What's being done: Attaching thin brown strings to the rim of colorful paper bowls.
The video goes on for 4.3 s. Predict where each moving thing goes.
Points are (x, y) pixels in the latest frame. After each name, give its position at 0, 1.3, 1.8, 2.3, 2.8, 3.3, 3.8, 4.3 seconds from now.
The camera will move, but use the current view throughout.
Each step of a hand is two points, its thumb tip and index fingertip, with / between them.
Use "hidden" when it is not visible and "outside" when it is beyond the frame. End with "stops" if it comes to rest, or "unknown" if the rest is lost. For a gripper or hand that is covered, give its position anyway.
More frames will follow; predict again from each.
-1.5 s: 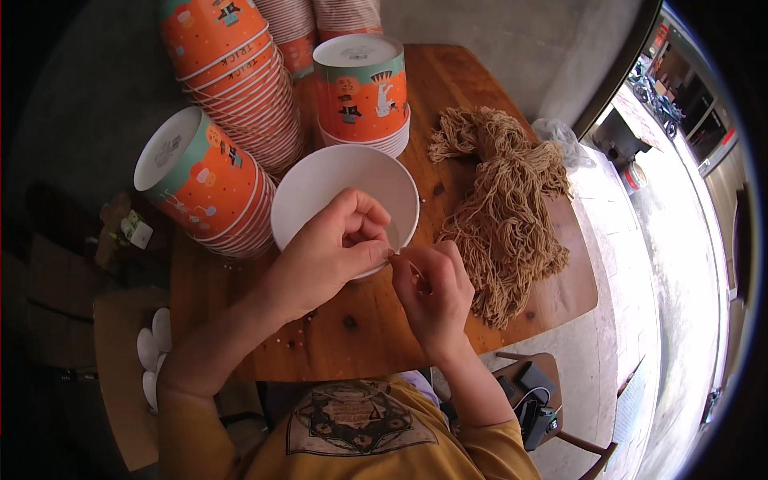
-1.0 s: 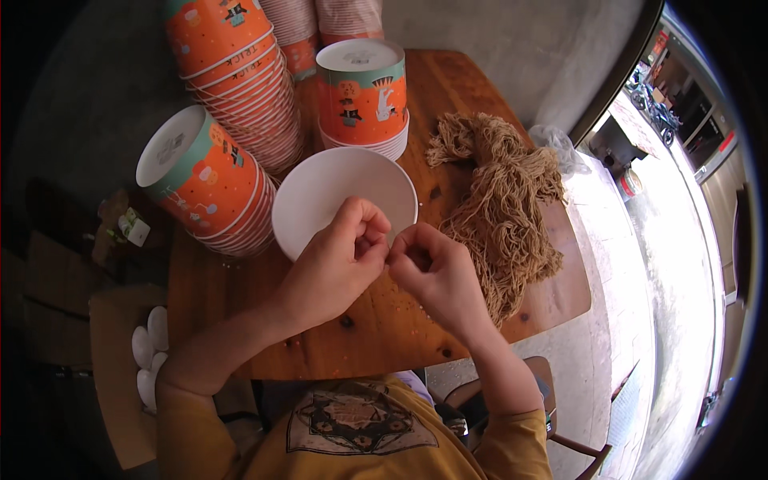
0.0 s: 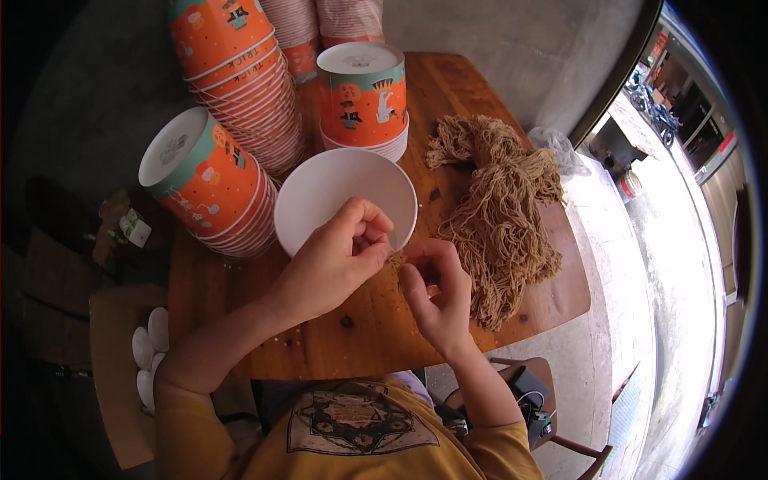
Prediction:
orange paper bowl with white inside: (346, 204) (346, 204) (346, 204) (346, 204) (346, 204) (357, 233) (363, 222) (359, 224)
thin brown string: (395, 258) (395, 264) (391, 259) (390, 267) (395, 262) (351, 269) (358, 245) (353, 245)
left hand: (386, 248)/(383, 230) (381, 256)/(375, 252) (381, 255)/(379, 249) (379, 255)/(373, 253) (366, 261)/(365, 249) (314, 282)/(315, 273) (332, 267)/(329, 263) (326, 290)/(329, 285)
right hand: (400, 267)/(407, 256) (405, 269)/(410, 265) (393, 268)/(403, 255) (395, 274)/(403, 266) (413, 283)/(417, 275) (373, 254)/(377, 249) (376, 230)/(386, 230) (373, 226)/(382, 225)

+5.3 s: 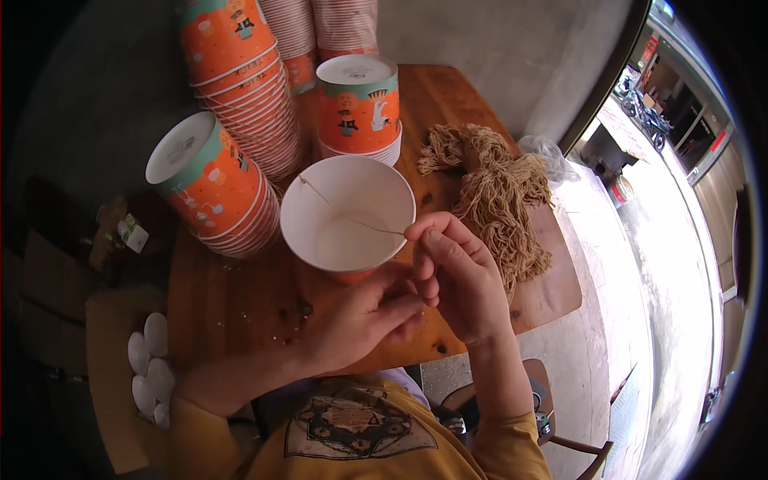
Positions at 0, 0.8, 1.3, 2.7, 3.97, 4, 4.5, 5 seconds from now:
thin brown string: (378, 228) (423, 226) (425, 219) (419, 213) (414, 211) (413, 211) (411, 191) (392, 210)
left hand: (420, 303)/(428, 282) (380, 307)/(383, 300) (385, 292)/(391, 285) (375, 266)/(382, 254) (383, 244)/(388, 242) (382, 243)/(385, 244) (376, 215)/(375, 208) (385, 240)/(393, 230)
right hand: (436, 229)/(413, 232) (447, 265)/(450, 241) (409, 299)/(410, 280) (396, 286)/(397, 277) (393, 255)/(400, 252) (394, 255)/(400, 251) (397, 236)/(404, 229) (394, 230)/(388, 235)

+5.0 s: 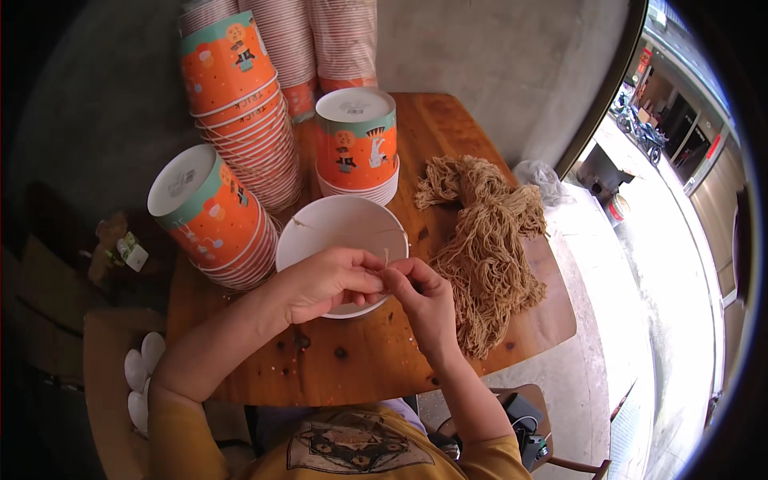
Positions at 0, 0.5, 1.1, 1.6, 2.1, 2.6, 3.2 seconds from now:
orange paper bowl with white inside: (342, 250) (328, 268) (331, 271) (338, 282) stops
thin brown string: (386, 250) (392, 252) (401, 277) (399, 292) (395, 278) (412, 289) (402, 295)
left hand: (380, 280)/(387, 269) (390, 293)/(392, 294) (391, 293)/(389, 293) (396, 302)/(396, 301) (399, 307)/(399, 310) (407, 302)/(406, 308) (392, 303)/(399, 298)
right hand: (388, 270)/(382, 275) (407, 269)/(399, 268) (390, 304)/(399, 296) (413, 333)/(413, 320) (406, 285)/(410, 278) (414, 318)/(422, 304) (410, 320)/(405, 306)

